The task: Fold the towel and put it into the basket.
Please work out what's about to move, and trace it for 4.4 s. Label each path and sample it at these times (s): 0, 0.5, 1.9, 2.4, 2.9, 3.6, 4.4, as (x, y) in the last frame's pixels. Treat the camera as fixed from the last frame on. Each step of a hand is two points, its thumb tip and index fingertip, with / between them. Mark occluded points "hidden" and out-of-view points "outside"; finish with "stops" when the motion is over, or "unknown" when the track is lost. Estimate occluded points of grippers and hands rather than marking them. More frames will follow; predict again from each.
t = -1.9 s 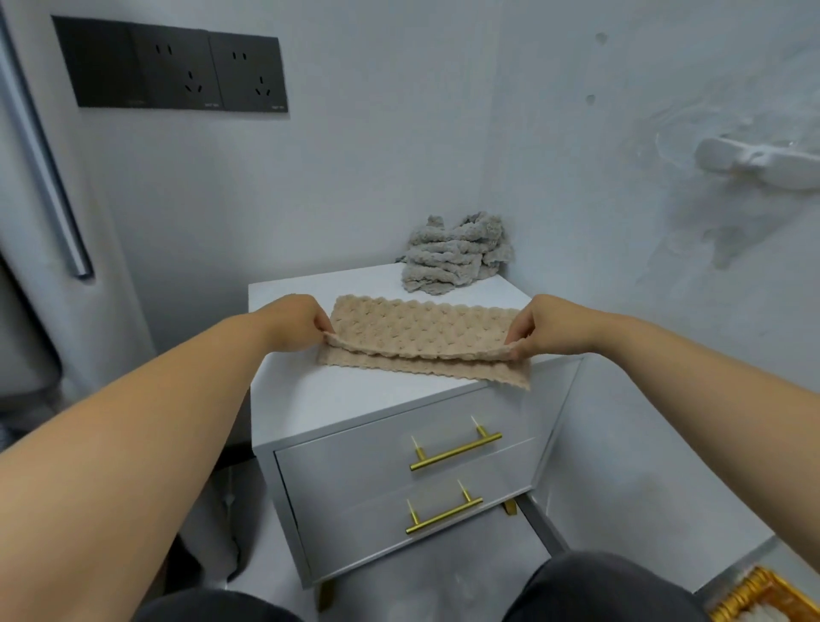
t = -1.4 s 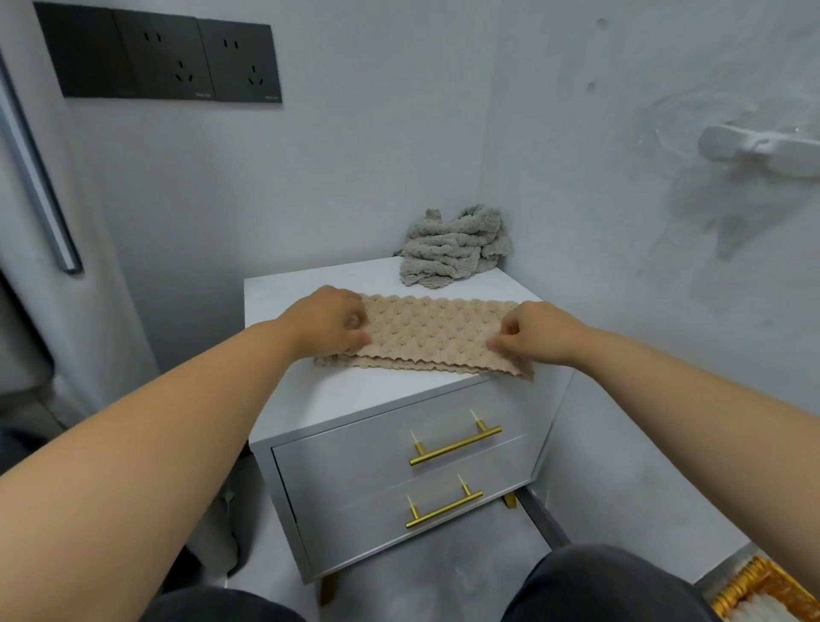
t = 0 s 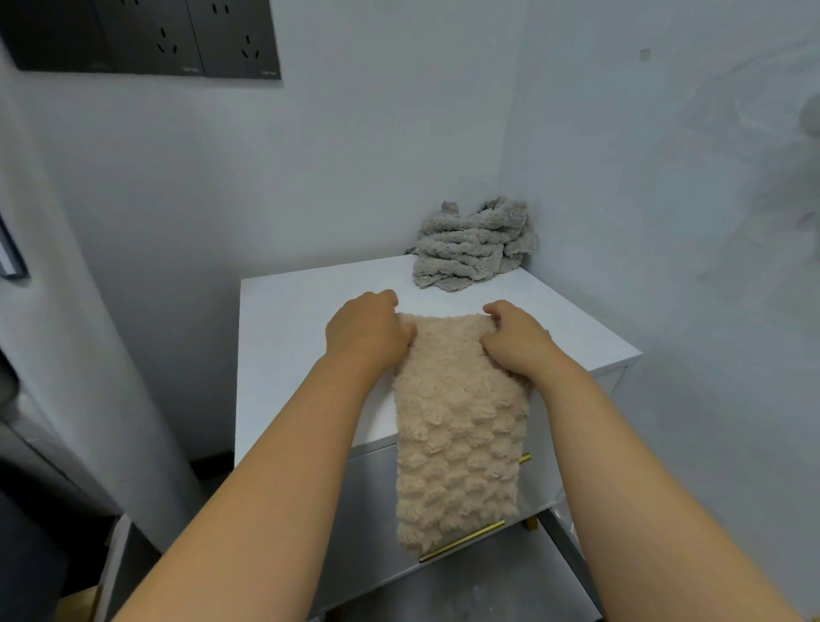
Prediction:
beige textured towel: (459, 423) (459, 419) (454, 381) (454, 400) (453, 405) (448, 350) (450, 364)
left hand: (410, 317)/(394, 308) (419, 335)/(404, 284) (399, 291)/(397, 284) (408, 330)/(401, 327) (420, 356)/(410, 320) (391, 301)/(396, 293) (413, 320)/(393, 333)
right hand: (487, 334)/(482, 306) (484, 343)/(484, 291) (488, 307)/(492, 299) (497, 335)/(493, 329) (481, 347)/(482, 333) (480, 301)/(472, 291) (465, 322)/(488, 336)

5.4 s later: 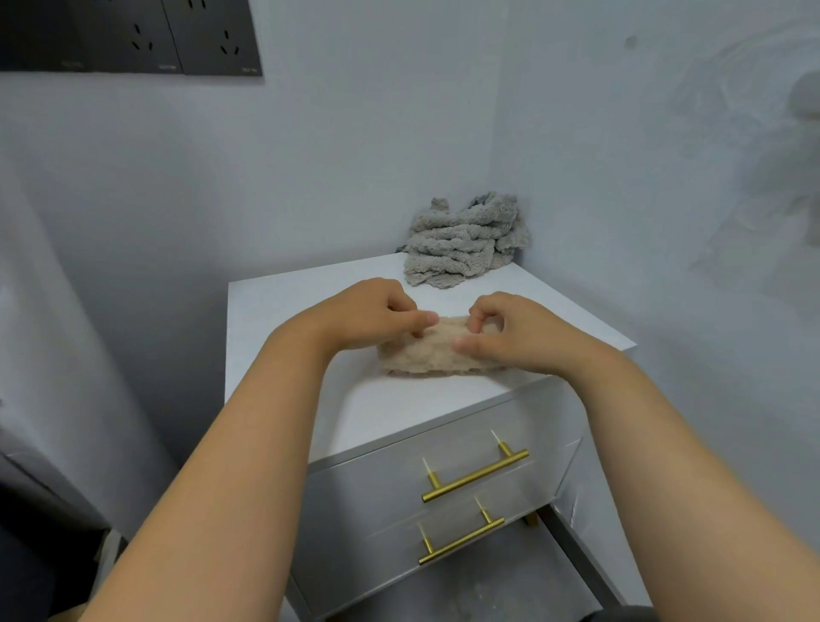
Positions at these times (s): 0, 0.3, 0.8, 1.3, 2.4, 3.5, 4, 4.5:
beige textured towel: (438, 349) (444, 359) (508, 351) (781, 499) outside outside outside outside
left hand: (438, 321)/(418, 336) (427, 359)/(416, 326) (455, 337)/(454, 333) (710, 471)/(694, 469) outside outside outside outside
right hand: (452, 339)/(473, 337) (459, 353)/(471, 321) (514, 342)/(529, 335) (771, 421)/(751, 400) outside outside outside outside

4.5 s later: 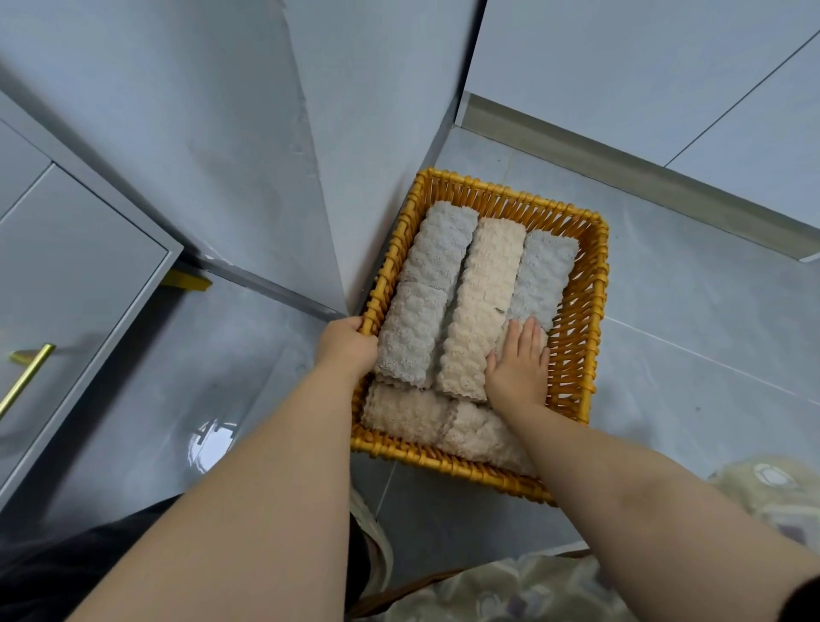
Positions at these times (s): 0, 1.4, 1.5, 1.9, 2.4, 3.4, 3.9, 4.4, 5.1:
beige textured towel: (519, 365) (553, 621) (553, 621) hidden hidden hidden hidden hidden hidden
left hand: (366, 338)/(374, 337) (87, 168)/(118, 83) outside unknown
right hand: (496, 347)/(520, 318) (266, 202)/(196, 50) (157, 174)/outside unknown

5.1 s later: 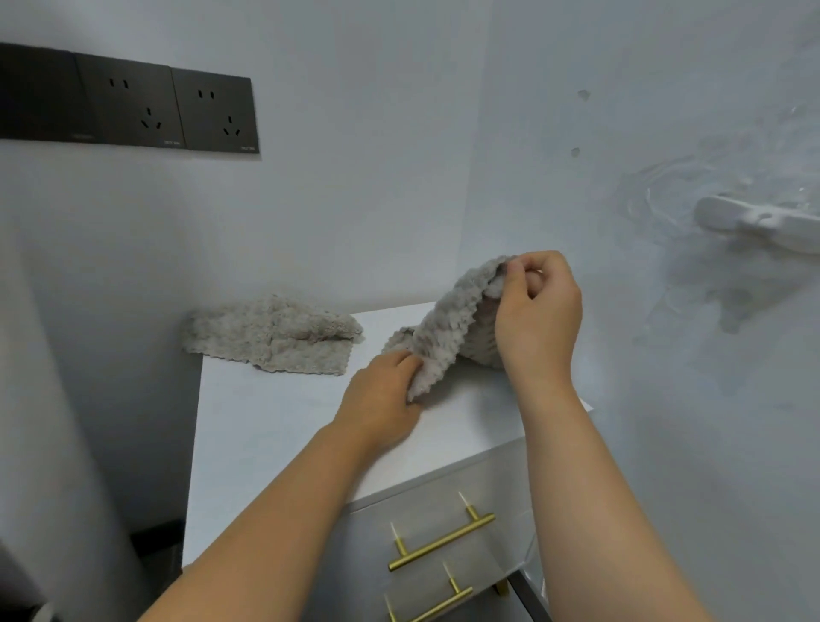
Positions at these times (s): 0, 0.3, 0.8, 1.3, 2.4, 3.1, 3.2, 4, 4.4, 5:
grey textured towel: (459, 327) (488, 350) (444, 441) (424, 460) (441, 384) (447, 385) (448, 387) (450, 461) (457, 458) (464, 407)
left hand: (421, 400)/(422, 363) (418, 358)/(426, 363) (388, 321)/(383, 322) (416, 403)/(410, 370) (373, 304)/(382, 304) (381, 397)/(384, 400) (376, 403)/(380, 411) (427, 384)/(429, 396) (444, 378)/(421, 336) (409, 328)/(402, 316)
right hand: (518, 258)/(511, 267) (585, 264)/(577, 267) (585, 312)/(576, 302) (446, 396)/(447, 376) (504, 307)/(495, 309) (544, 404)/(533, 405) (542, 401)/(529, 404) (500, 390)/(485, 368) (492, 399)/(481, 351) (471, 336)/(478, 317)

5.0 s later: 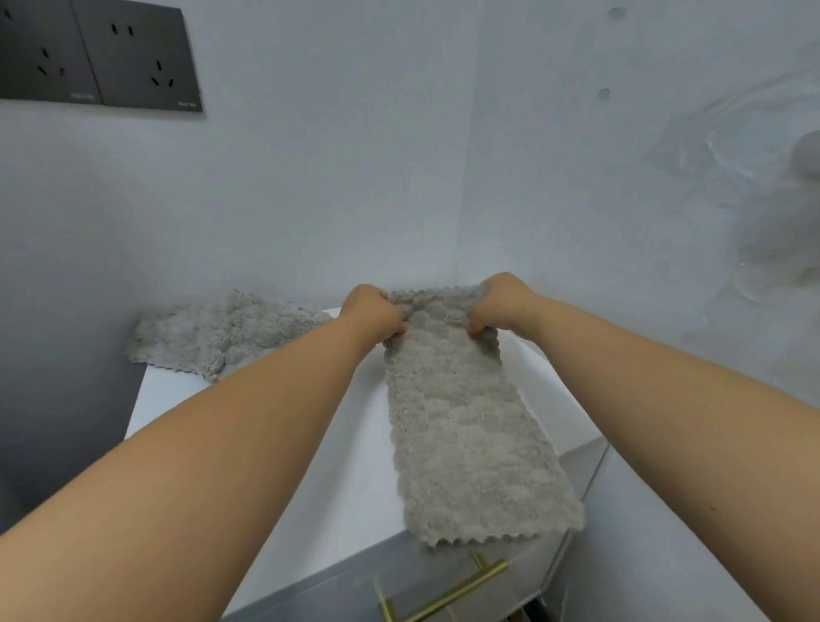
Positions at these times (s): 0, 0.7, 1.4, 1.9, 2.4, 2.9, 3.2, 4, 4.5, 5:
grey textured towel: (466, 417) (469, 444) (456, 432) (438, 409) (435, 411) (434, 412) (432, 408) (433, 394) (433, 411) (435, 412)
left hand: (397, 325)/(387, 311) (404, 363)/(414, 363) (402, 363)/(379, 373) (397, 346)/(378, 317) (392, 356)/(372, 293) (389, 365)/(368, 323) (390, 362)/(365, 366) (377, 352)/(374, 335) (389, 336)/(379, 362) (403, 389)/(358, 375)
right hand: (474, 332)/(482, 310) (502, 360)/(487, 362) (464, 363)/(471, 361) (453, 351)/(460, 318) (437, 352)/(472, 355) (447, 357)/(467, 353) (455, 370)/(454, 352) (476, 361)/(465, 334) (466, 341)/(460, 364) (450, 355)/(457, 373)

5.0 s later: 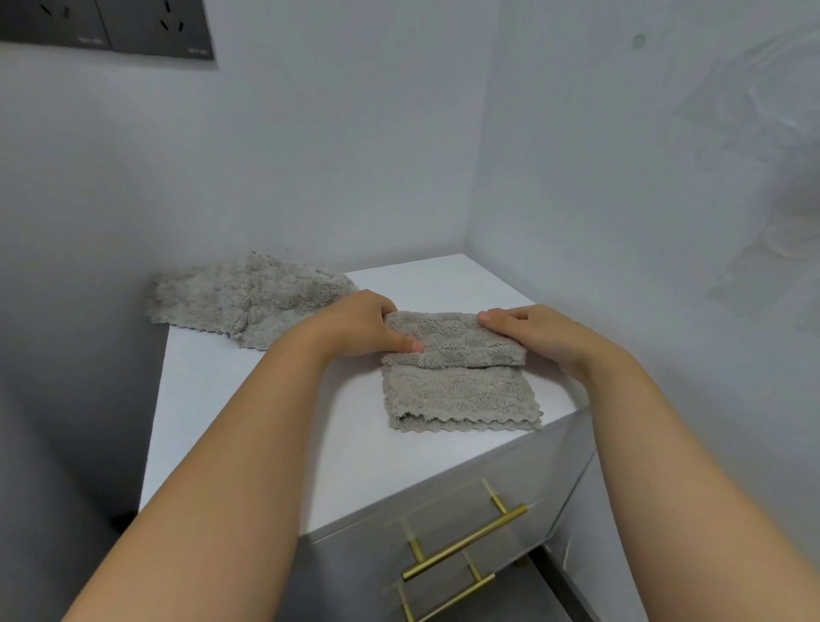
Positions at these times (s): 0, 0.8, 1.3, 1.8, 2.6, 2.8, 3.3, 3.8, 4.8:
grey textured towel: (457, 369) (464, 334) (461, 358) (507, 376) outside outside outside outside outside
left hand: (427, 347)/(382, 334) (436, 289)/(431, 307) (452, 347)/(431, 340) (494, 369)/(476, 363) outside outside outside outside outside
right hand: (473, 314)/(476, 333) (485, 337)/(499, 322) (474, 347)/(479, 338) (543, 362)/(553, 360) outside outside outside outside outside

